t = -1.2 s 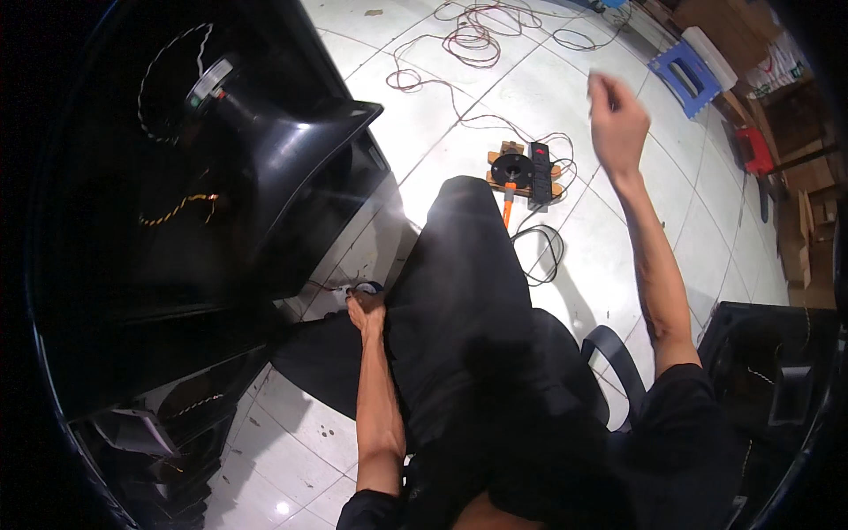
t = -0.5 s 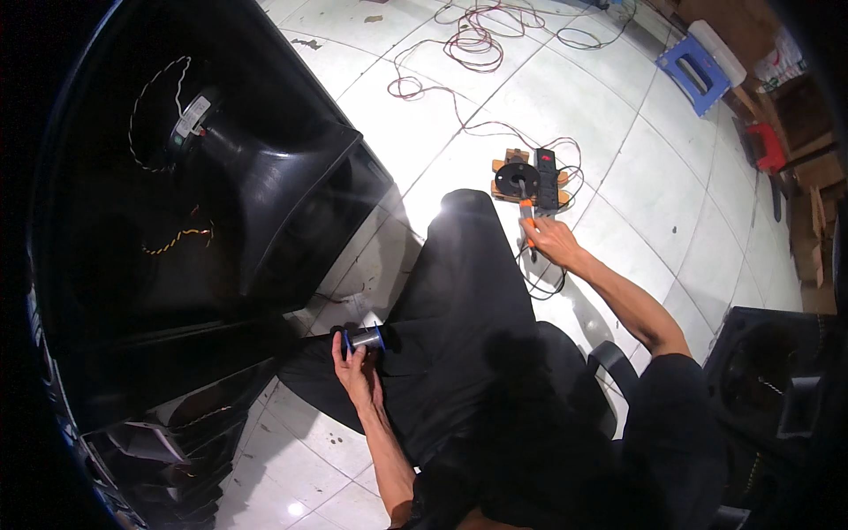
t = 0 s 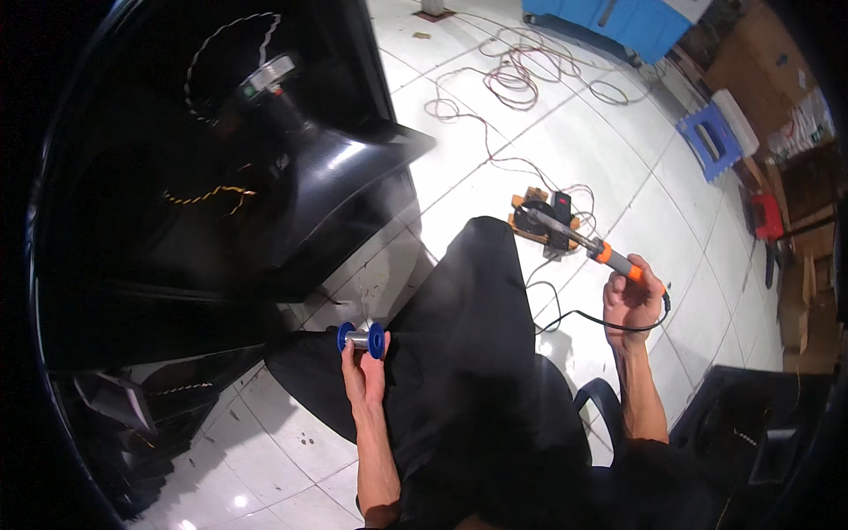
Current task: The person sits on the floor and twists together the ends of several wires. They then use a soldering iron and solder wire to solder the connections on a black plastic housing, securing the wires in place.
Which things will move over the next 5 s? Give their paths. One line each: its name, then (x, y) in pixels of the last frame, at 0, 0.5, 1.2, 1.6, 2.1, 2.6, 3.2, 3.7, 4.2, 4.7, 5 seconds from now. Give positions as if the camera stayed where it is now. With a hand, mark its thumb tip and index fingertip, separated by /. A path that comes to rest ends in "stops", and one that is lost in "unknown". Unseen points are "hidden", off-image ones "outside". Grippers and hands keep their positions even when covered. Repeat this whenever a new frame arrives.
orange and grey soldering iron: (595, 248) (591, 213) (467, 108) (425, 104) (410, 110) (408, 110) (405, 110) (410, 118) stops
blue spool of solder wire: (360, 341) (358, 357) (235, 307) (230, 236) (239, 234) (243, 232) (244, 230) (248, 230) (251, 227) stops
left hand: (346, 342)/(351, 327) (363, 364)/(337, 339) (266, 310)/(211, 284) (269, 238)/(214, 224) (280, 232)/(223, 221) (283, 230)/(229, 221) (283, 226)/(233, 219) (288, 227)/(237, 219) (292, 224)/(239, 218) stops
right hand: (642, 269)/(622, 254) (650, 220)/(635, 215) (547, 132)/(509, 109) (498, 126)/(465, 104) (478, 127)/(446, 105) (475, 127)/(443, 107) (473, 128)/(441, 107) (465, 146)/(445, 123) (465, 147)/(445, 122) stops

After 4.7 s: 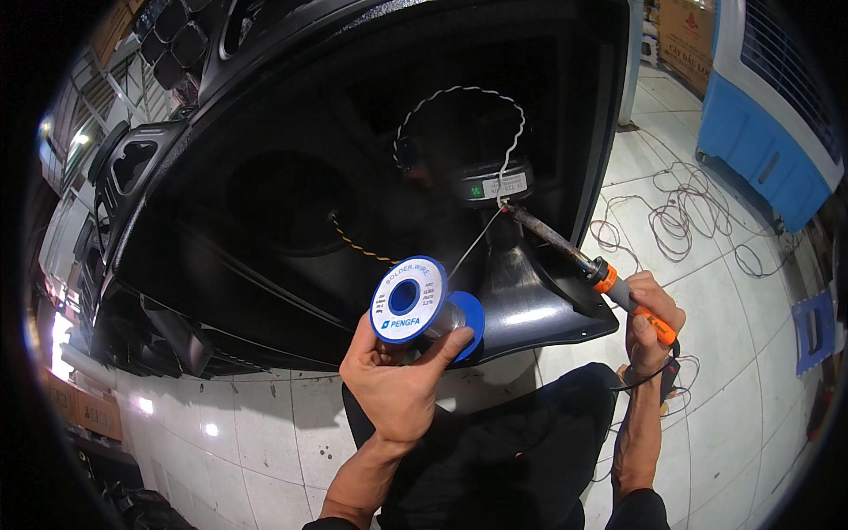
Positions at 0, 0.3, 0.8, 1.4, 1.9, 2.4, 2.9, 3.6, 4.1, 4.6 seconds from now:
blue spool of solder wire: (427, 310) (429, 313) (432, 311) (414, 339) (397, 385) (394, 399) (394, 349) (420, 311) (431, 317) (415, 338)
left hand: (468, 331)/(416, 292) (471, 331)/(417, 294) (474, 330)/(420, 293) (455, 360)/(394, 317) (423, 399)/(390, 348) (416, 406)/(394, 365) (435, 359)/(390, 319) (464, 325)/(423, 294) (459, 330)/(436, 305) unknown

